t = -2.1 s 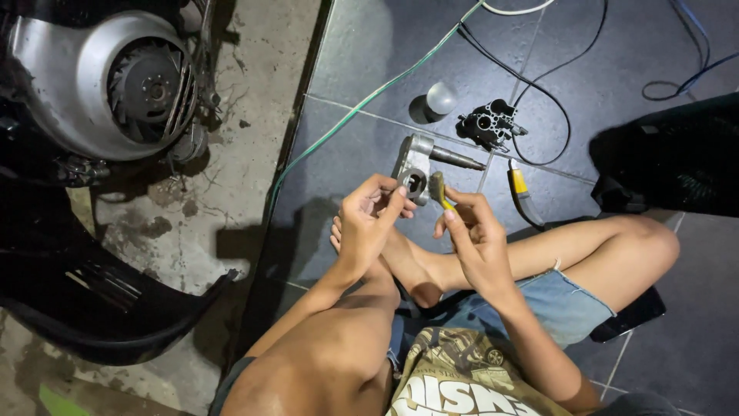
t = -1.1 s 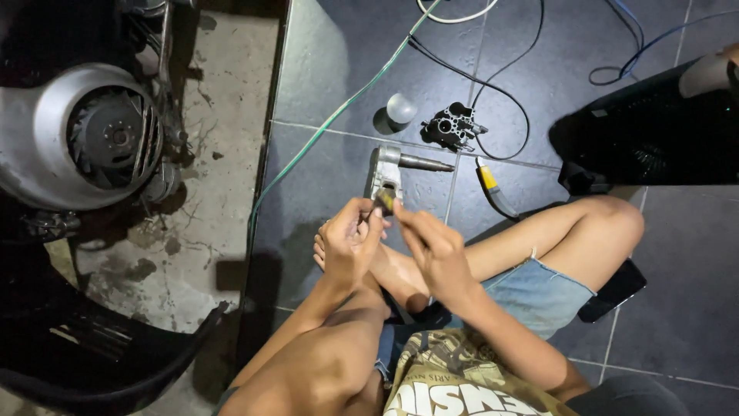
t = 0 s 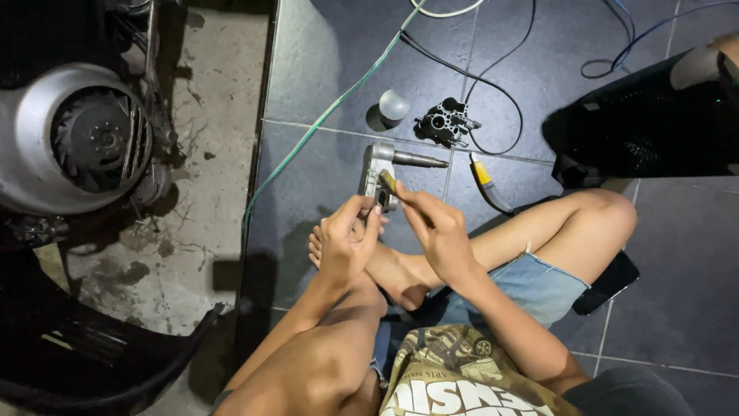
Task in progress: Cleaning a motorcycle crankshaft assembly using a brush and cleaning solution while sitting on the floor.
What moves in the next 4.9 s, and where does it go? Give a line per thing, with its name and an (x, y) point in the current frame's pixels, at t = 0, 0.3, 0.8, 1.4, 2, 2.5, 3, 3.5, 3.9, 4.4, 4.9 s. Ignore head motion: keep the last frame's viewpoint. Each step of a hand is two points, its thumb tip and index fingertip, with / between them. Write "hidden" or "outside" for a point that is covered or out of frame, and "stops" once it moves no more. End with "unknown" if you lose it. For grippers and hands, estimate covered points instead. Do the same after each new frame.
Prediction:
yellow-handled wire brush: (395, 188) (389, 197) (389, 196) (399, 193) (398, 188) (403, 184) (398, 186) (396, 189) (394, 192) (401, 181) (433, 190)
thin metal washer ring: (380, 205) (376, 202) (380, 202) (385, 201) (383, 203) (386, 203) (388, 201) (386, 199) (385, 201) (388, 202) (402, 207)
right hand: (403, 205)/(397, 195) (399, 211)/(391, 202) (399, 214)/(390, 202) (409, 209)/(400, 199) (408, 206)/(400, 194) (411, 200)/(403, 189) (410, 203)/(402, 191) (408, 205)/(399, 195) (406, 211)/(397, 201) (410, 196)/(402, 187) (413, 204)/(440, 154)

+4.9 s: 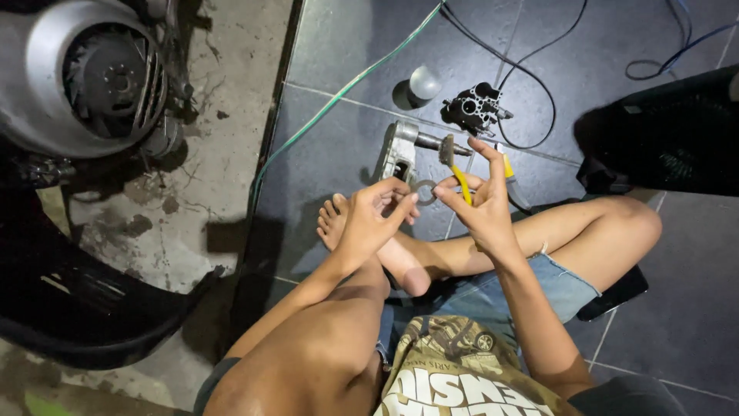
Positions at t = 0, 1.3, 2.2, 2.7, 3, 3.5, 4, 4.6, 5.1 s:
yellow-handled wire brush: (460, 177) (488, 190) (462, 177) (425, 176) (409, 167) (401, 152) (395, 164) (391, 156) (385, 165)
silver forked crank assembly with shaft: (403, 144) (403, 144) (391, 148) (385, 162) stops
thin metal washer ring: (424, 192) hidden hidden hidden (451, 187) stops
left hand: (415, 199)/(415, 197) (427, 193)/(396, 135) (401, 185)/(379, 131) (401, 198)/(367, 159) (402, 203)/(366, 146) (398, 202)/(365, 151) (383, 205)/(361, 150) (387, 210)/(359, 151) (385, 210)/(367, 149)
right hand: (437, 190)/(472, 141) (460, 197)/(484, 169) (457, 206)/(472, 172) (429, 187)/(424, 171) (411, 184)/(405, 161) (409, 168)/(401, 150) (401, 188)/(394, 168) (398, 178)/(390, 158) (396, 186)/(386, 166)

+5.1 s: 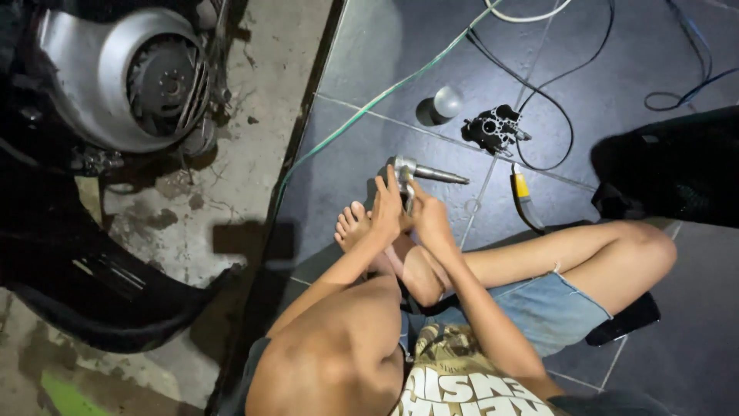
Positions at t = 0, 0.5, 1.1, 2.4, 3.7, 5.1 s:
yellow-handled wire brush: (408, 181) (420, 168) (418, 161) (415, 154) (421, 177) (419, 182)
left hand: (401, 225)/(389, 165) (418, 224)/(385, 170) (420, 223)/(386, 168) (420, 221)/(385, 167) (420, 227)/(401, 166) (408, 217)/(402, 166)
right hand: (417, 202)/(408, 183) (424, 184)/(417, 166) (425, 180)/(417, 163) (419, 166)/(412, 158) (427, 194)/(418, 181) (424, 201)/(415, 184)

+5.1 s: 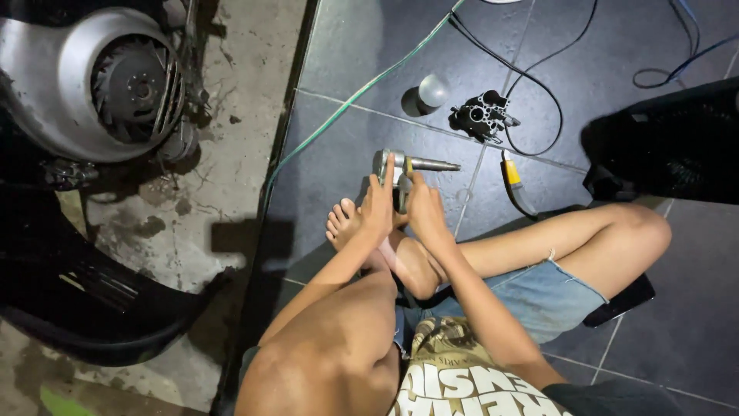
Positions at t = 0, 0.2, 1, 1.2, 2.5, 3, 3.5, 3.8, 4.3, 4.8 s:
yellow-handled wire brush: (410, 171) (410, 150) (409, 147) (421, 159) (414, 148) (438, 144) (460, 203) (453, 204) (444, 194) (424, 190)
silver forked crank assembly with shaft: (396, 170) (396, 167) (394, 166) (406, 171) (399, 167) (405, 168) (392, 150) (385, 148) (392, 155) (390, 176)
left hand: (402, 207)/(392, 155) (414, 217)/(390, 158) (413, 219)/(389, 155) (397, 224)/(402, 158) (418, 219)/(394, 156) (425, 212)/(396, 151) (413, 121)/(386, 147) (391, 90)/(365, 114) (393, 112)/(364, 130) (384, 137)/(364, 157)
right hand: (415, 191)/(405, 174) (416, 170)/(404, 156) (413, 168)/(404, 154) (423, 189)/(419, 167) (419, 170)/(409, 155) (440, 157)/(433, 140) (462, 215)/(456, 198) (455, 217)/(448, 197) (452, 203)/(446, 190) (436, 210)/(425, 193)

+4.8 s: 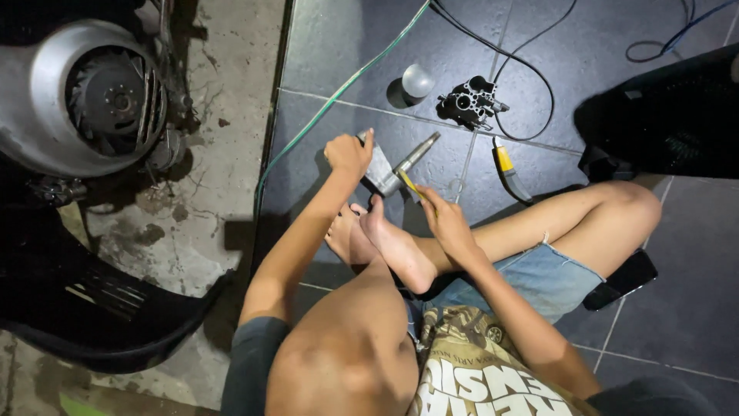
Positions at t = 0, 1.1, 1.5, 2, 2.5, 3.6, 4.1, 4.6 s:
yellow-handled wire brush: (411, 185) (432, 157) (421, 171) (440, 161) (425, 170) (440, 162) (412, 183) (405, 183)
silver forked crank assembly with shaft: (380, 171) (382, 181) stops
left hand: (370, 132)/(352, 154) (384, 151)/(376, 143) (385, 152)/(376, 147) stops
right hand: (425, 204)/(413, 188) (444, 181)/(436, 163) (439, 197)/(427, 181) (454, 189)/(444, 169) (443, 198)/(431, 187) (451, 188)/(439, 168) (430, 205)/(414, 191) (420, 207)/(408, 193)

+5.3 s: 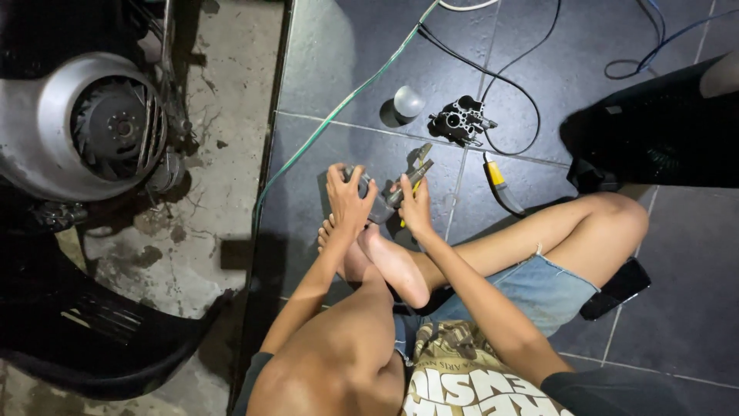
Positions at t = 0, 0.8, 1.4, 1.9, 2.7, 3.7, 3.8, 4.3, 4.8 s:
yellow-handled wire brush: (416, 185) (484, 168) (426, 78) (407, 89) (519, 159) (418, 215) (454, 181) (453, 182) (459, 173)
silver forked crank assembly with shaft: (376, 205) (383, 187) (338, 208) (338, 213) (346, 211) (370, 210) (366, 212) (366, 213) (361, 210)
small translucent plastic cup: (408, 102) (408, 102) (417, 99) (391, 129) stops
left hand: (374, 180)/(365, 172) (371, 152)/(367, 147) (296, 187)/(323, 162) (301, 194)/(328, 171) (309, 190)/(333, 166) (341, 187)/(347, 182) (339, 188)/(345, 184) (339, 185)/(355, 179) (333, 186)/(353, 177)
right hand: (407, 177)/(408, 179) (492, 178)/(474, 165) (414, 130)/(436, 87) (397, 137)/(418, 105) (521, 174)/(501, 186) (441, 238)/(428, 227) (473, 204)/(462, 196) (469, 204)/(457, 193) (472, 195)/(466, 196)

